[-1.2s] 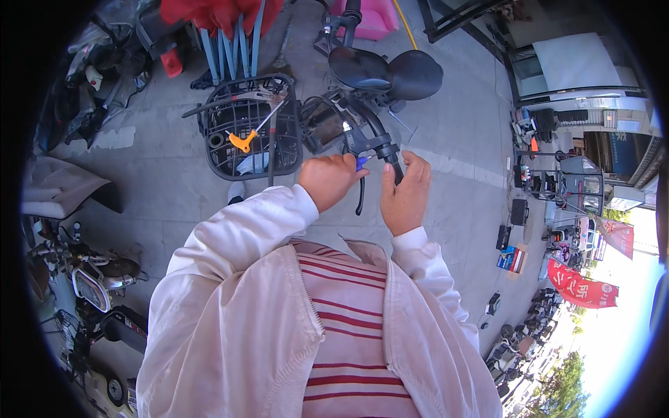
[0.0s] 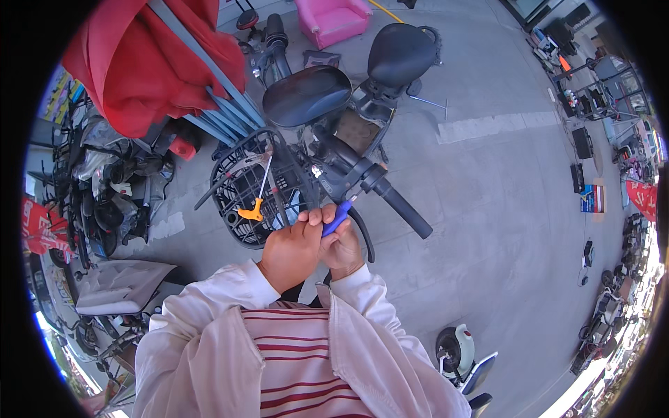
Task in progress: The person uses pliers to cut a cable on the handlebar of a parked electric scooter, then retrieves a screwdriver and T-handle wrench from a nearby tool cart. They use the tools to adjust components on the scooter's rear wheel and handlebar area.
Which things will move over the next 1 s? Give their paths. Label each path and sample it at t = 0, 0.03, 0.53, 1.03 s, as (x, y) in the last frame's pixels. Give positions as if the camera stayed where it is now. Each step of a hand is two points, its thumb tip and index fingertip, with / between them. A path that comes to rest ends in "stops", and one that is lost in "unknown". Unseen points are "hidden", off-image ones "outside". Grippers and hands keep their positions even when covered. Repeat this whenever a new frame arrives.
left hand: (334, 238)/(316, 227) (334, 238)/(318, 226) (338, 236)/(325, 222) (333, 233)/(332, 227)

